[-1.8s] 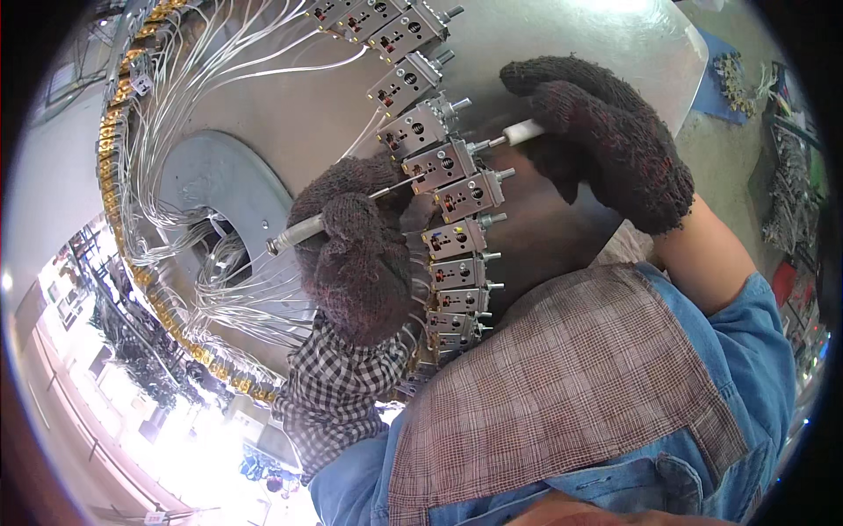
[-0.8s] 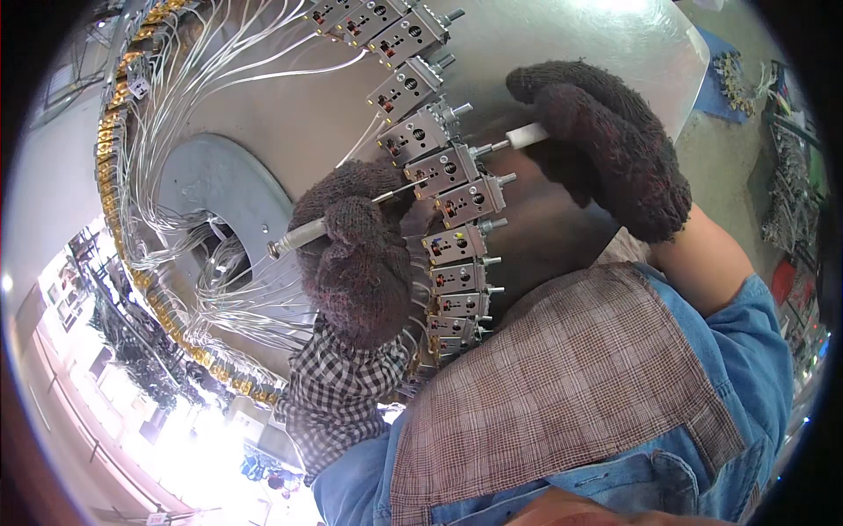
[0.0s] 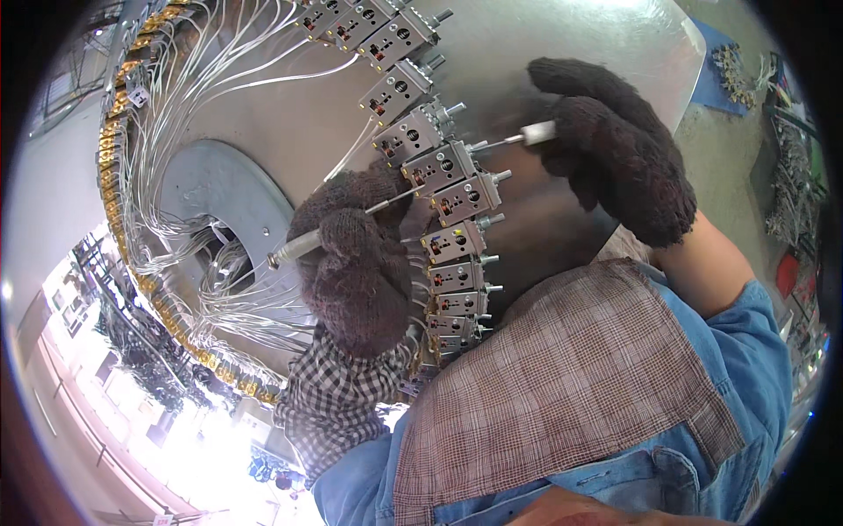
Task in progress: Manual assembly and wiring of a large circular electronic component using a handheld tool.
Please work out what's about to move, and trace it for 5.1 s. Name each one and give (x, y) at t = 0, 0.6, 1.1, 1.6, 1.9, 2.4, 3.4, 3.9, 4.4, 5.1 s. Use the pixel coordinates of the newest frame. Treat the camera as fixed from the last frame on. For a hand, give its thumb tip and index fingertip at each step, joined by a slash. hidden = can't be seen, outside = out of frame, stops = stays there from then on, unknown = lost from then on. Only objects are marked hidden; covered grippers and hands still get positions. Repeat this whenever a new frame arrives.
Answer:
grey-handled screwdriver with metal end cap: (312, 241) (337, 258) (332, 257) (340, 247) (341, 254) (336, 254) (337, 253) (337, 285) (346, 275) (347, 275)
white-handled screwdriver: (540, 133) (546, 170) (548, 171) (550, 168) (548, 169) (547, 169) (549, 169) (566, 199) (546, 206) (549, 208)
left hand: (321, 224)/(366, 188) (347, 246)/(413, 211) (352, 250)/(403, 203) (355, 242)/(410, 203) (349, 252)/(399, 211) (345, 243)/(403, 207) (349, 249)/(377, 205) (348, 281)/(404, 233) (357, 258)/(411, 225) (372, 261)/(426, 218)
right hand: (578, 108)/(542, 83) (574, 153)/(550, 103) (569, 169)/(549, 120) (574, 167)/(554, 126) (566, 174)/(543, 120) (577, 146)/(547, 116) (574, 136)/(545, 112) (606, 184)/(573, 130) (583, 202)/(553, 136) (575, 211)/(555, 164)

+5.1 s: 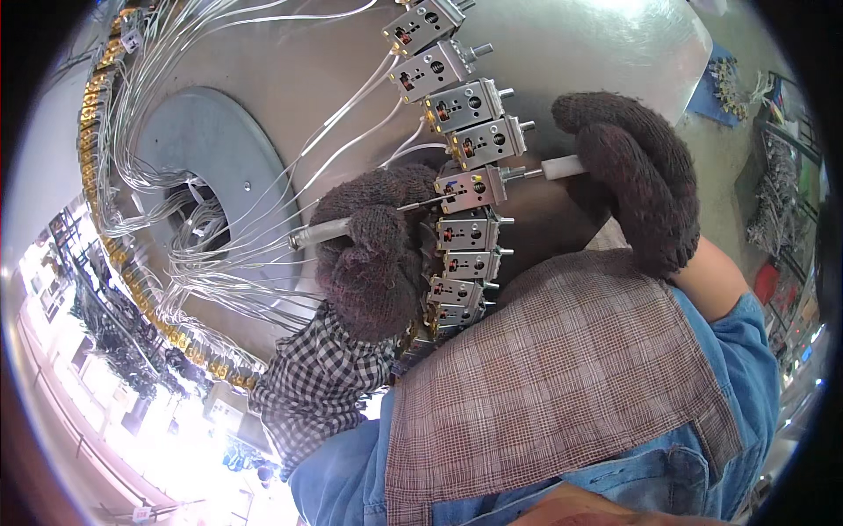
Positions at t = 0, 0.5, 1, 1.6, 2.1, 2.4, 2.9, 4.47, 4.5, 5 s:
grey-handled screwdriver with metal end cap: (337, 229) (342, 227) (336, 231) (338, 228) (338, 226) (332, 226) (326, 183) (276, 40) stops
white-handled screwdriver: (562, 167) (561, 161) (558, 166) (562, 164) (558, 164) (555, 166) (519, 98) outside outside outside
circular fixture of wired metal thermostats: (263, 153) (263, 153) (263, 153) (263, 153) (263, 153) (263, 153) (256, 159) (244, 24) stops
left hand: (368, 213)/(429, 172) (363, 219)/(408, 179) (329, 199)/(386, 154) (360, 209)/(417, 180) (352, 210)/(404, 182) (350, 215)/(399, 174) (362, 167)/(403, 139) (306, 16)/outside (305, 13)/outside (305, 4)/outside
right hand: (589, 171)/(570, 123) (581, 153)/(561, 106) (598, 146)/(565, 101) (597, 155)/(565, 110) (595, 146)/(562, 115) (597, 144)/(565, 102) (586, 89)/(517, 57) outside outside outside

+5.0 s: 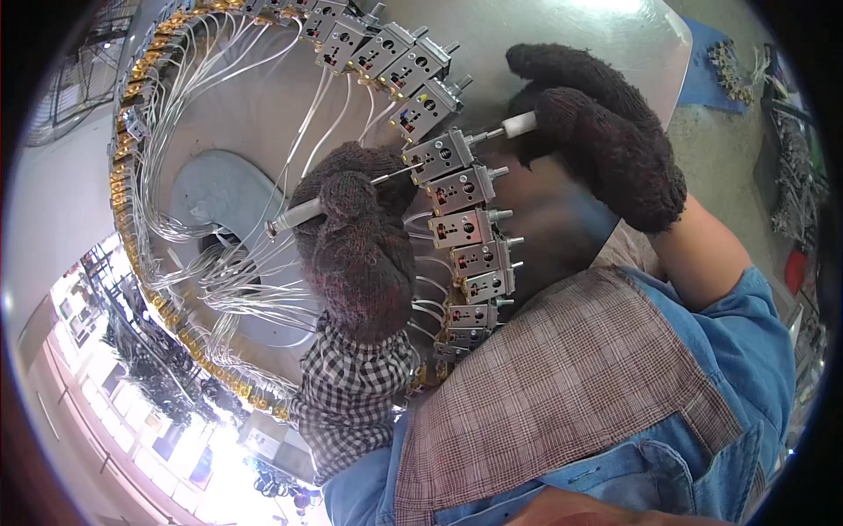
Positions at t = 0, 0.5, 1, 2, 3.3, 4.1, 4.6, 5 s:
grey-handled screwdriver with metal end cap: (310, 210) (306, 209) (300, 212) (296, 214) (308, 233) stops
white-handled screwdriver: (522, 124) (514, 122) (507, 124) (499, 119) (517, 157) (515, 154) stops
left hand: (330, 186)/(353, 154) (333, 186)/(340, 152) (330, 196)/(332, 156) (326, 196)/(339, 154) (337, 225)/(350, 189) (343, 231)/(350, 194) (337, 225)/(362, 193) (331, 223)/(355, 193)
right hand: (556, 93)/(520, 76) (542, 105)/(511, 90) (545, 90)/(507, 82) (530, 77)/(497, 67) (549, 147)/(522, 104) (552, 110)/(514, 99) (544, 115)/(511, 110) (547, 119)/(512, 105)

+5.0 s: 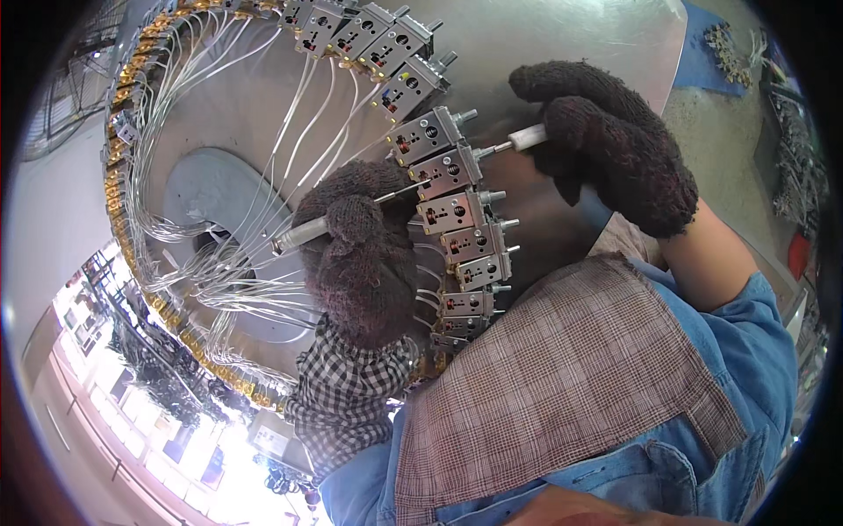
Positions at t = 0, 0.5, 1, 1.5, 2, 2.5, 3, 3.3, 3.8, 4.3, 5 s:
grey-handled screwdriver with metal end cap: (316, 227) (315, 227) (311, 223) (323, 255) (322, 257) (320, 247) (322, 247) (325, 243) (320, 246) stops
white-handled screwdriver: (528, 137) (531, 136) (527, 137) (558, 178) (537, 186) (538, 189) (537, 190) (539, 182) stops
left hand: (337, 218)/(362, 184) (358, 220)/(363, 179) (354, 224)/(356, 189) (333, 246)/(377, 213) (355, 259)/(396, 205) (346, 252)/(381, 197) (338, 247)/(376, 197) (339, 237)/(368, 192) (335, 240)/(373, 191) (353, 246)/(378, 196) (343, 248)/(370, 201)
right hand: (568, 102)/(526, 89) (566, 109)/(528, 85) (557, 93)/(523, 90) (594, 160)/(565, 116) (578, 177)/(552, 126) (554, 210)/(547, 145) (560, 204)/(547, 155) (559, 198)/(544, 139) (574, 182)/(549, 140) (567, 199)/(547, 132) (559, 193)/(539, 137)

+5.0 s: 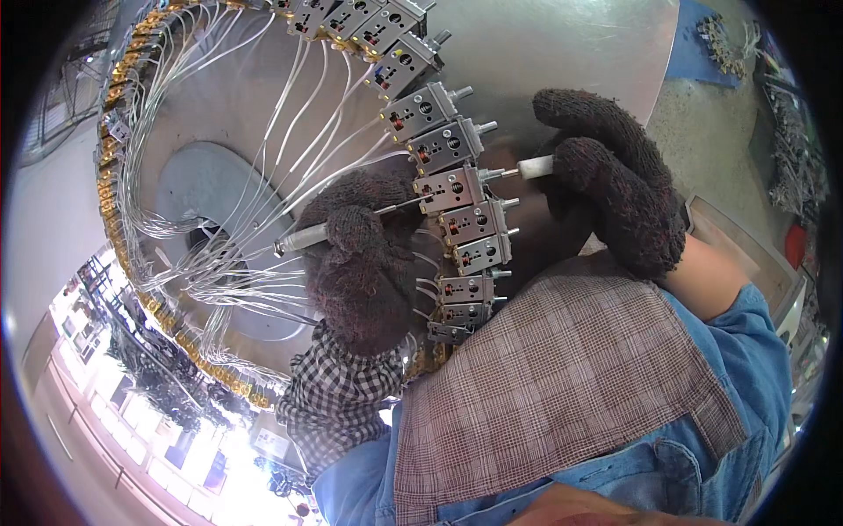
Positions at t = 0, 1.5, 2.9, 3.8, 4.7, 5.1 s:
grey-handled screwdriver with metal end cap: (316, 235) (332, 261) (325, 253) (328, 257) stops
white-handled screwdriver: (537, 167) (546, 201) (539, 201) stops
left hand: (342, 234)/(369, 185) (363, 262)/(387, 226) (345, 250)/(368, 214) (348, 254)/(383, 216) (346, 257)/(390, 212) (359, 263)/(383, 224)
right hand: (566, 175)/(543, 120) (580, 202)/(560, 146) (577, 216)/(549, 161) (574, 216)/(555, 163) (576, 183)/(544, 153) (579, 184)/(548, 142)

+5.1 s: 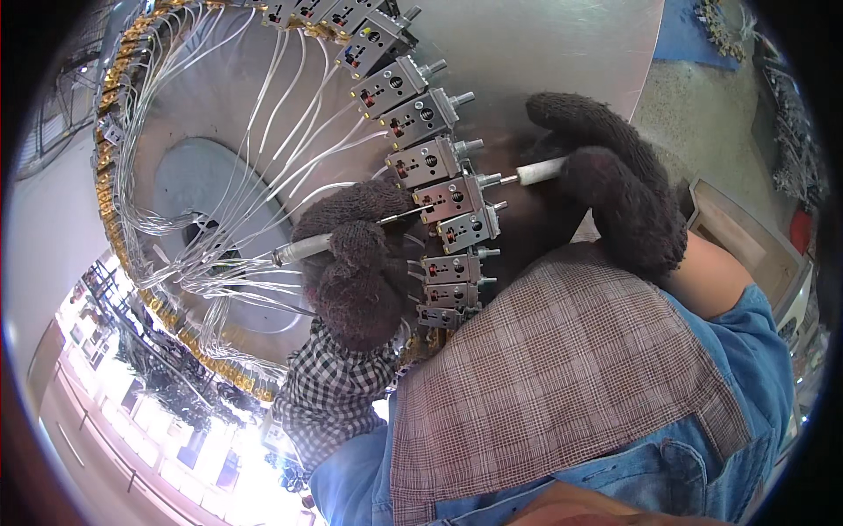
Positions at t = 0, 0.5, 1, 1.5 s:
right hand: (580, 158)/(546, 116) (570, 178)/(542, 124) (565, 181)/(542, 124) (565, 147)/(539, 109)

